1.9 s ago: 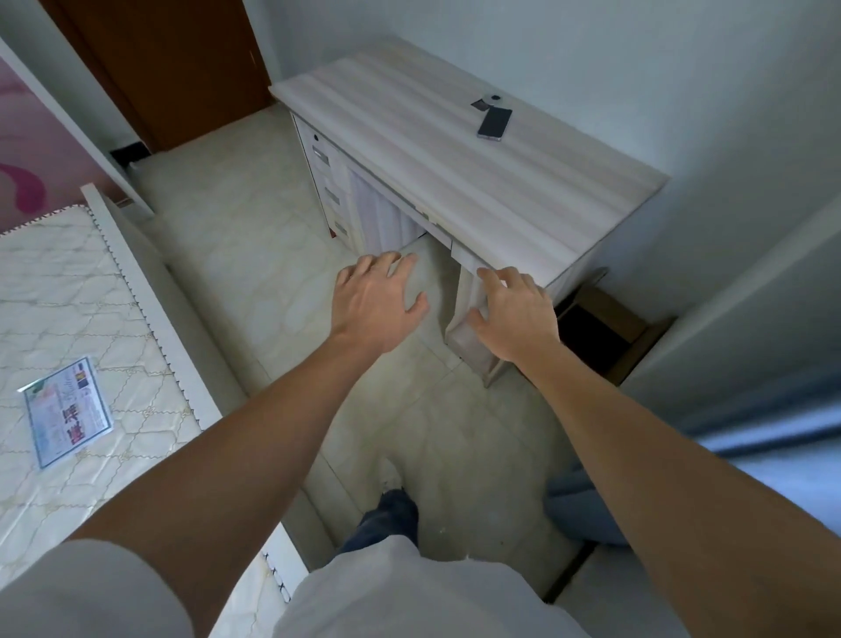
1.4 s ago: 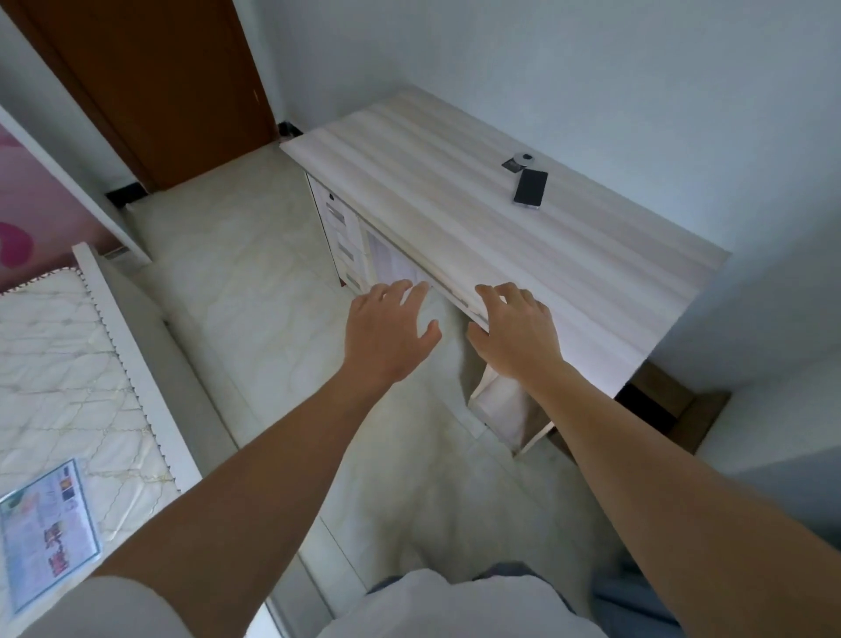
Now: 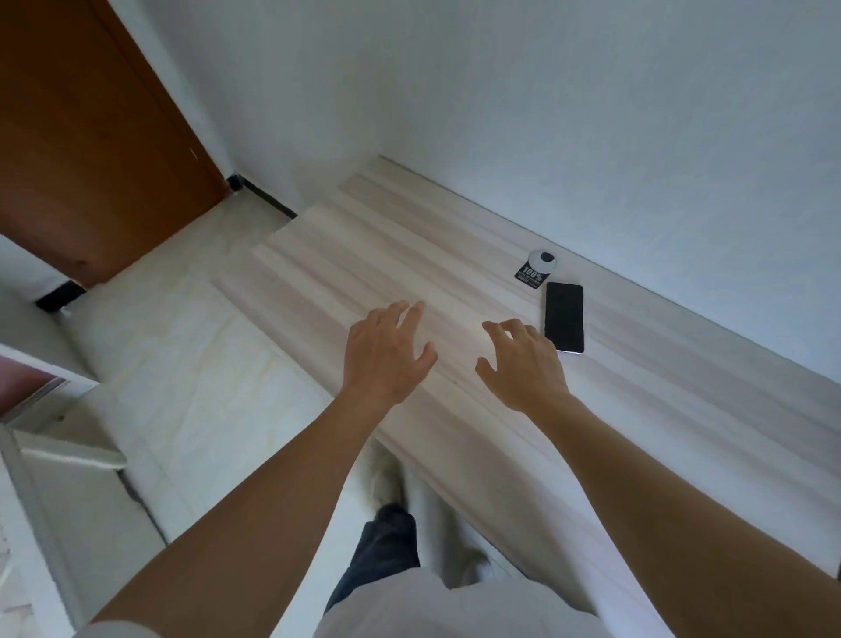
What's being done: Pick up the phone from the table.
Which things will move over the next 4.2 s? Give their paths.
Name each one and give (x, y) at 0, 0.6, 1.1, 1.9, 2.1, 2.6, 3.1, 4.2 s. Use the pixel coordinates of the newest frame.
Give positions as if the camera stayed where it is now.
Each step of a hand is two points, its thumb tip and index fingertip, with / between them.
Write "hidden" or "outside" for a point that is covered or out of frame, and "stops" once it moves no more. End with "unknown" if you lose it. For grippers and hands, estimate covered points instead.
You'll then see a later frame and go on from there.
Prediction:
black smartphone: (564, 317) (564, 317) (564, 317) (571, 313) (574, 315) (578, 318) (565, 307) (468, 300)
left hand: (429, 341)/(416, 303) (472, 296)/(479, 272) (509, 321)/(514, 299) (592, 319)/(552, 284) (595, 323)/(556, 284) (588, 313)/(566, 303) (572, 297)/(564, 295) (475, 286)/(476, 283)
right hand: (480, 358)/(488, 325) (540, 339)/(561, 319) (562, 379)/(584, 363) (591, 354)/(610, 338) (592, 353)/(611, 337) (592, 355)/(611, 336) (609, 330)/(631, 309) (467, 318)/(457, 332)

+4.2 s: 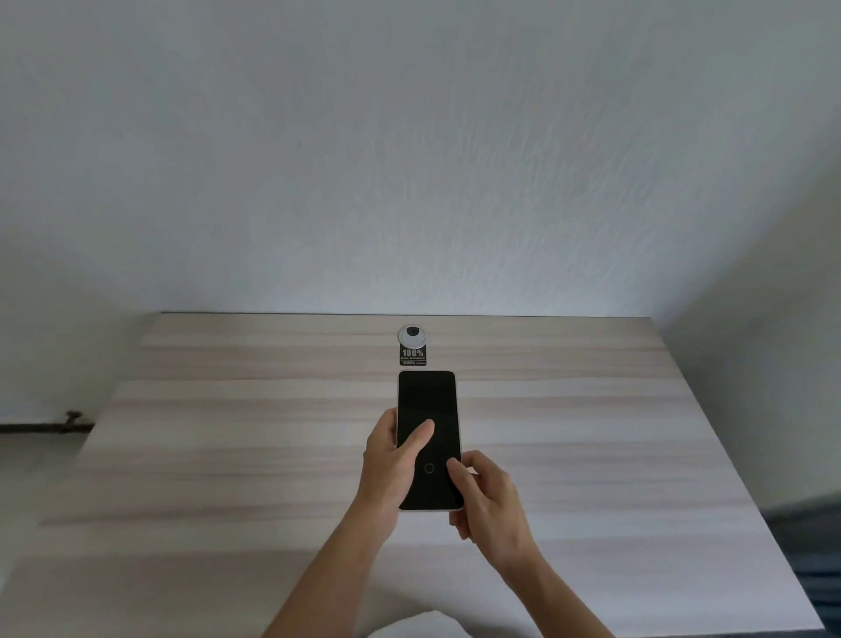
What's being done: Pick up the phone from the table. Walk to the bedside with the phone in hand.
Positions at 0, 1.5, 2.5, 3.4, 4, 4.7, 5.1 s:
black smartphone: (430, 439) outside hidden hidden hidden hidden hidden
left hand: (433, 424)/(426, 418) outside unknown
right hand: (450, 463)/(446, 482) outside outside unknown

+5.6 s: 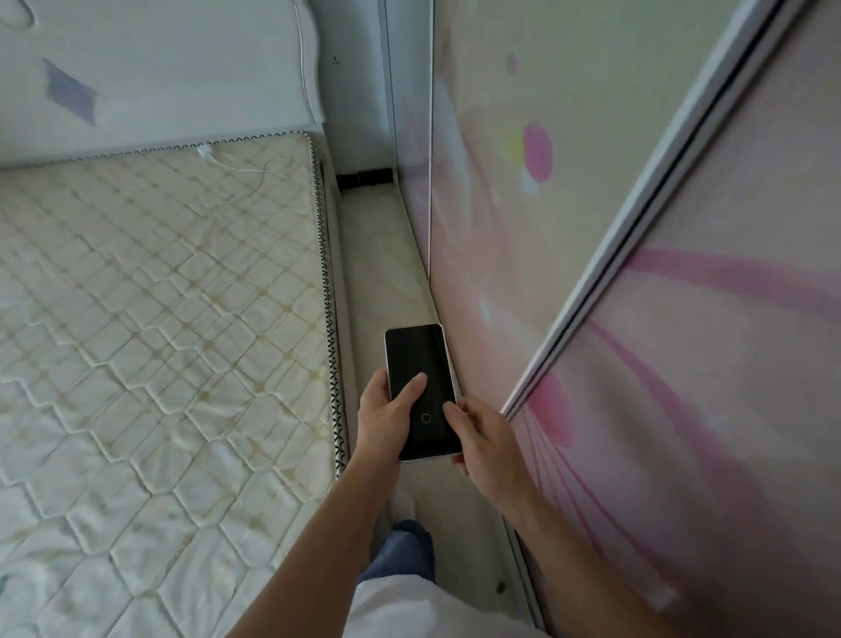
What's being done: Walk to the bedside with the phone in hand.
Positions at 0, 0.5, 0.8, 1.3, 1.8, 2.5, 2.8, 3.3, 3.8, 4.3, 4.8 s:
black smartphone: (423, 391) (335, 257) (318, 222) (315, 130) (325, 99) (298, 40) (293, 31) outside (229, 14) (194, 51) (205, 117)
left hand: (423, 380)/(416, 379) (334, 248)/(330, 251) (318, 217)/(313, 218) (314, 126)/(310, 130) (324, 94)/(321, 98) (297, 35)/(295, 39) (292, 27)/(291, 32) outside/(277, 1) (226, 12)/(223, 17) (192, 52)/(190, 58) (205, 115)/(203, 126)
right hand: (446, 409)/(439, 426) (350, 263)/(347, 284) (332, 226)/(329, 243) (331, 132)/(329, 145) (336, 98)/(335, 112) (307, 41)/(305, 51) (302, 30)/(301, 41) outside/(294, 6) (239, 10)/(251, 14) (199, 43)/(216, 46) (211, 107)/(220, 113)

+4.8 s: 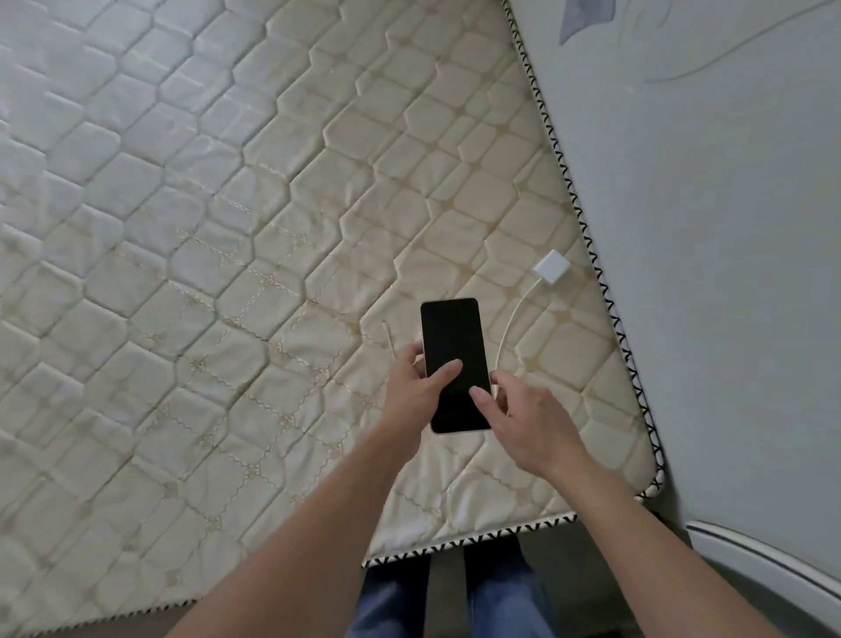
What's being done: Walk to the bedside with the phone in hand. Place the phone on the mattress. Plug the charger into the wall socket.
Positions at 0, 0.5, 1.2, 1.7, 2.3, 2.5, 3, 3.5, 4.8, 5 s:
black smartphone: (456, 364) (460, 333) stops
white charger adapter: (551, 267) (551, 267) (551, 267) (549, 265) (539, 270) (541, 293) (769, 530) outside outside outside
white charging cable: (502, 345) (502, 345) (502, 345) (502, 345) (486, 351) (490, 363) outside outside outside outside
left hand: (459, 365)/(443, 354) (460, 332)/(450, 327) (443, 319)/(432, 305) (447, 348)/(433, 293) (445, 348)/(432, 292) (444, 347)/(433, 291) (590, 423)/(622, 361) outside outside outside
right hand: (475, 386)/(487, 399) (485, 363)/(494, 343) (493, 362)/(492, 337) (532, 270)/(566, 276) (526, 277)/(544, 277) (536, 306)/(544, 312) (725, 518)/(732, 522) outside outside outside

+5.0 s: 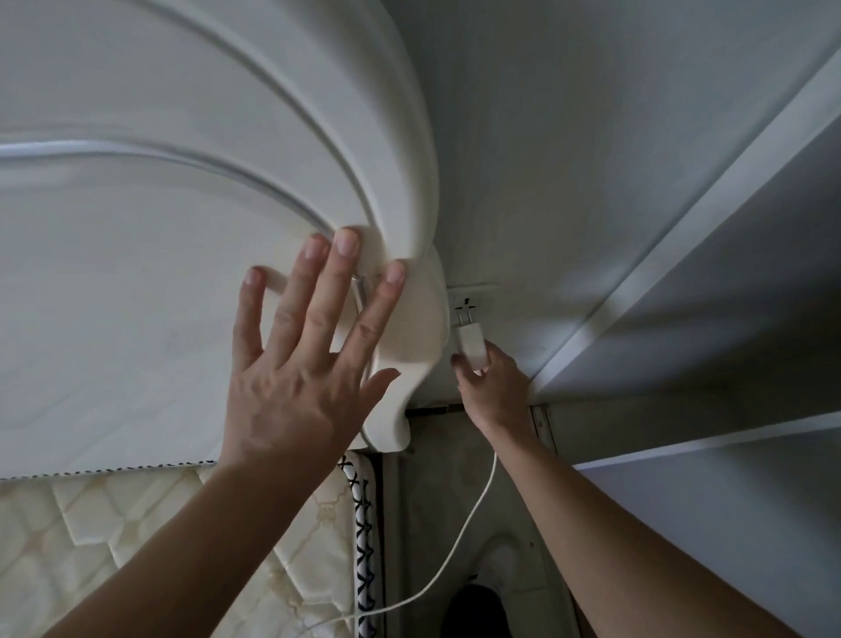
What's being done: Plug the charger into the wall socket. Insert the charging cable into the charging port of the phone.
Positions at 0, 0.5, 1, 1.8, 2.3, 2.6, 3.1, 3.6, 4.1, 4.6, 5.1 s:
white charger adapter: (472, 346) (469, 337) (471, 335) (469, 323) (469, 323) (470, 327) (470, 327) (470, 327) (470, 327) hidden hidden
white charging cable: (427, 585) (429, 569) (431, 574) (446, 567) (444, 552) (434, 549) stops
left hand: (382, 365)/(381, 262) (385, 350)/(377, 263) (380, 347)/(379, 265) (380, 348)/(382, 264) (378, 345)/(381, 266) (370, 381)/(386, 273) (378, 431)/(345, 309) unknown
right hand: (457, 354)/(460, 358) (456, 341)/(467, 345) (460, 336)/(483, 322) (458, 321)/(455, 329) (453, 335)/(458, 350) (458, 343)/(466, 348) (521, 328)/(521, 277) unknown

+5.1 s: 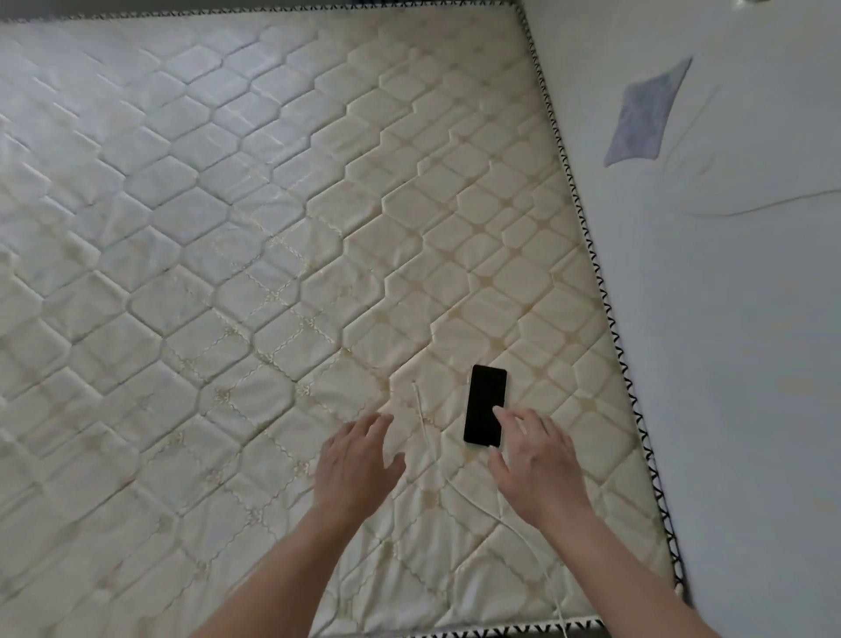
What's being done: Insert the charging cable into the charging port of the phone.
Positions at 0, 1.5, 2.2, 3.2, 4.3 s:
white charging cable: (519, 537) (441, 541) (419, 582) (421, 572) (427, 546)
left hand: (406, 453)/(391, 414) (440, 418)/(440, 383) (495, 431)/(500, 377) (498, 426)/(503, 374) (499, 410)/(518, 348)
right hand: (493, 452)/(500, 416) (470, 435)/(475, 443) (484, 463)/(487, 472) (482, 452)/(483, 468) (484, 432)/(490, 445)

